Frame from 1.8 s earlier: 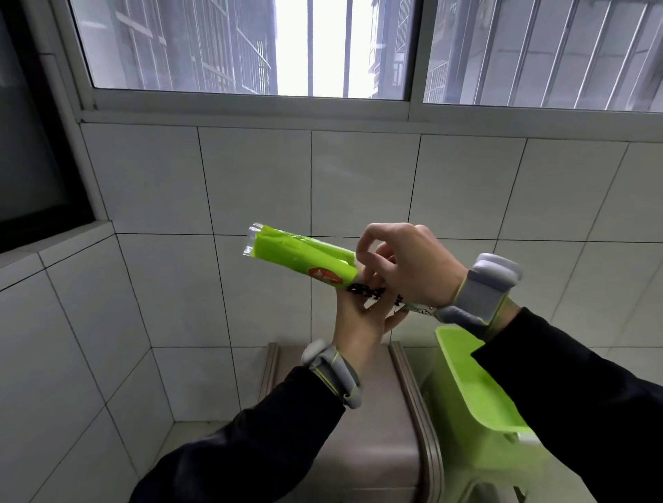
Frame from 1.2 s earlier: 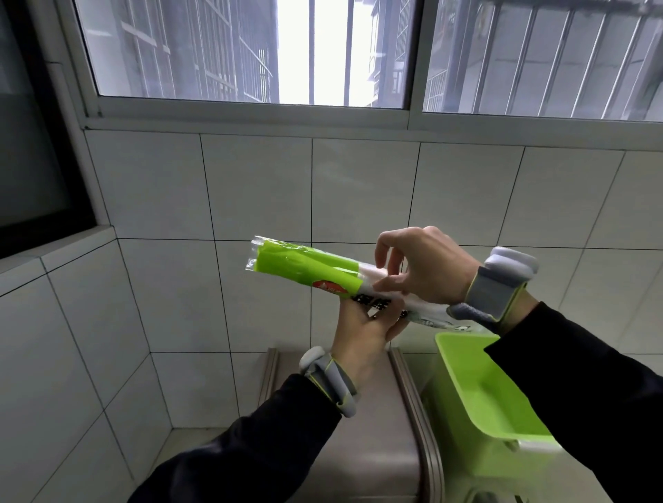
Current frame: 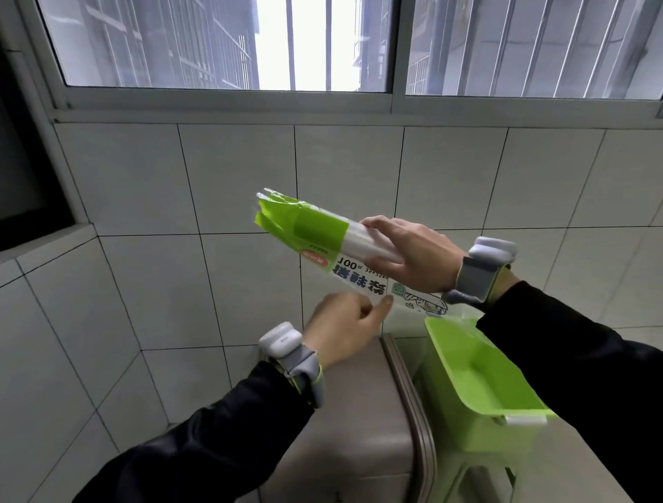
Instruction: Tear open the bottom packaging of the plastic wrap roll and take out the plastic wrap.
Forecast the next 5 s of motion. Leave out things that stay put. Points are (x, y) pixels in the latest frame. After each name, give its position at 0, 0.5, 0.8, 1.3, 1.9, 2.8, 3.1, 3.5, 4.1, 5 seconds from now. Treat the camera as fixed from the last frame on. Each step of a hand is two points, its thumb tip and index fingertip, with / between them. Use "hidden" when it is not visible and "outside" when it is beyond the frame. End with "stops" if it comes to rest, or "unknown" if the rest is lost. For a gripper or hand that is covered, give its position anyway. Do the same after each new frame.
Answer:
white plastic wrap roll: (357, 243) (360, 253) (361, 258) (362, 267) (375, 271) (378, 272) (362, 272) (360, 276) (350, 274) (362, 281)
green and clear plastic packaging: (350, 259) (365, 272) (372, 282) (372, 295) (371, 303) (370, 315) (372, 316) (379, 319) (390, 313) (398, 326)
left hand: (392, 293)/(368, 329) (383, 285)/(377, 254) (370, 287)/(377, 248) (377, 288)/(375, 258) (369, 288)/(363, 256) (375, 292)/(367, 254) (371, 295)/(367, 251) (376, 293)/(374, 255) (369, 288)/(366, 257) (379, 298)/(378, 267)
right hand: (365, 260)/(361, 223) (369, 268)/(371, 236) (362, 275)/(375, 245) (366, 278)/(371, 245) (387, 291)/(387, 242) (381, 289)/(387, 244) (367, 278)/(385, 241) (385, 294)/(388, 243) (407, 279)/(408, 239) (418, 243)/(420, 250)

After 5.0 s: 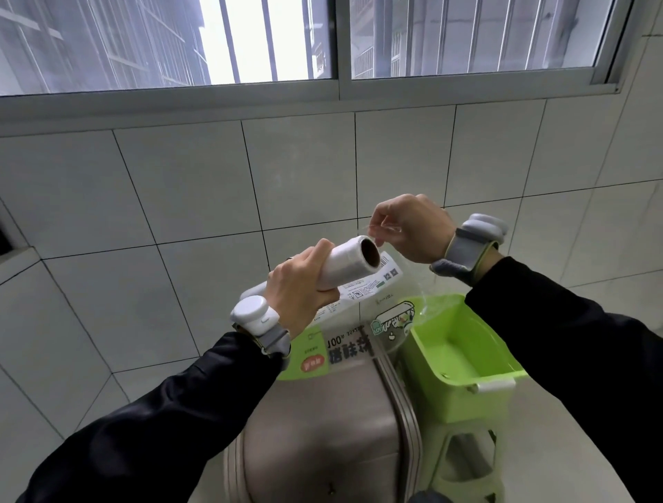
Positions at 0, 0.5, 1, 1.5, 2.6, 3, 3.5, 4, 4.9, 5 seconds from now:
white plastic wrap roll: (316, 274) (323, 287) (323, 291) (329, 294) (335, 301) (357, 301) (386, 308) (398, 318) (402, 333) (397, 340)
green and clear plastic packaging: (357, 314) (367, 319) (369, 311) (375, 271) (410, 281) (426, 284) (445, 290) (453, 292) (450, 320) (443, 323)
left hand: (336, 289)/(330, 257) (341, 305)/(343, 266) (340, 312)/(341, 280) (349, 318)/(349, 282) (355, 319)/(359, 289) (371, 321)/(380, 292) (402, 332)/(414, 303) (416, 340)/(428, 315) (418, 355)/(433, 330) (414, 360)/(428, 336)
right hand: (369, 229)/(371, 235) (376, 227)/(380, 230) (392, 220)/(390, 223) (402, 221)/(401, 218) (452, 235)/(444, 236) (464, 251)/(447, 245) (487, 261)/(473, 262) (494, 278)/(485, 280) (468, 320)/(467, 319) (458, 329)/(457, 327)

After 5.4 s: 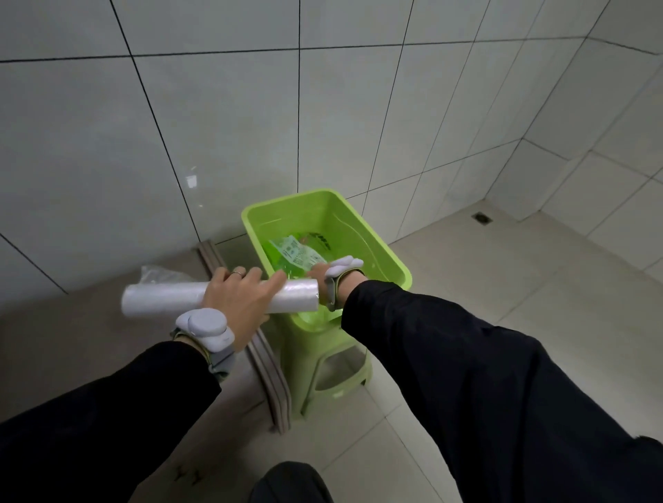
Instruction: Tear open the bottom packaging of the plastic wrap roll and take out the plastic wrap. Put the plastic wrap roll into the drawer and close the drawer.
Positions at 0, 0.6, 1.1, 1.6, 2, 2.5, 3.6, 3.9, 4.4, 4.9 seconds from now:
white plastic wrap roll: (221, 299) (212, 307) (205, 309) (178, 301) (73, 284) outside outside outside (81, 406) (150, 401)
green and clear plastic packaging: (301, 248) (299, 255) (296, 254) (313, 275) stops
left hand: (253, 322)/(267, 285) (245, 330)/(258, 294) (242, 334)/(256, 294) (229, 327)/(242, 282) (170, 296)/(184, 247) outside outside outside outside (97, 474)/(103, 456)

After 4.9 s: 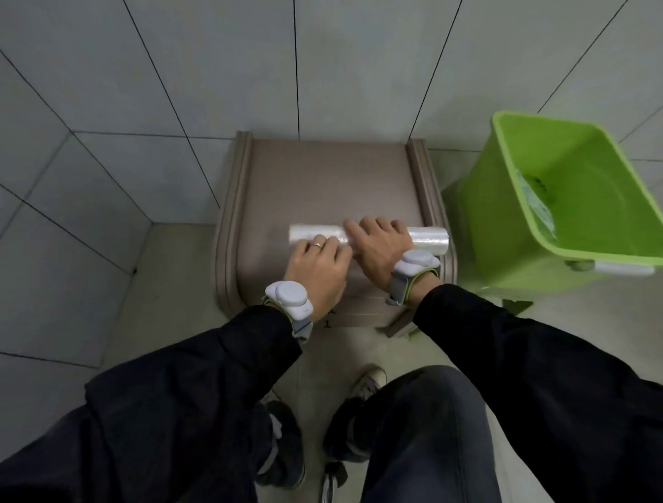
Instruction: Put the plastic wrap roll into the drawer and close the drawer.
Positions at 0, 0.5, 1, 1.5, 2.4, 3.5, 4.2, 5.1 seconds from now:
white plastic wrap roll: (368, 239) (351, 250) (345, 256) (345, 257) (344, 260) (338, 309) (337, 312) (332, 312)
beige nightstand drawer: (331, 315) (331, 315) (331, 315) (330, 304) (329, 309) (331, 336) stops
left hand: (330, 265)/(335, 256) (327, 295)/(330, 290) (331, 309)/(335, 301) (342, 309)/(339, 312) (339, 320)/(335, 328) (351, 355)/(347, 355) (335, 358)/(333, 364) (336, 373)/(331, 377)
right hand: (360, 251)/(353, 229) (344, 259)/(338, 241) (339, 265)/(333, 244) (342, 260)/(333, 244) (343, 263)/(331, 247) (332, 311)/(324, 297) (331, 313)/(317, 295) (328, 322)/(324, 309)

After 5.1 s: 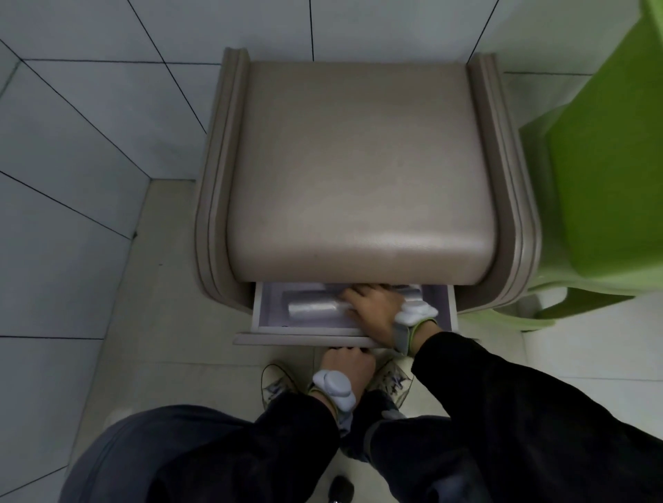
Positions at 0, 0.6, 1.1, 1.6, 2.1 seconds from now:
beige nightstand drawer: (350, 332) (356, 333) (355, 324) (355, 300) (353, 292)
left hand: (358, 375)/(352, 380) (332, 342)/(332, 338) (313, 333)/(317, 328) (308, 332)/(322, 311) (311, 328)/(319, 310)
right hand: (349, 313)/(344, 297) (387, 342)/(378, 332) (416, 370)/(398, 346) (388, 313)/(374, 292) (385, 297)/(375, 281)

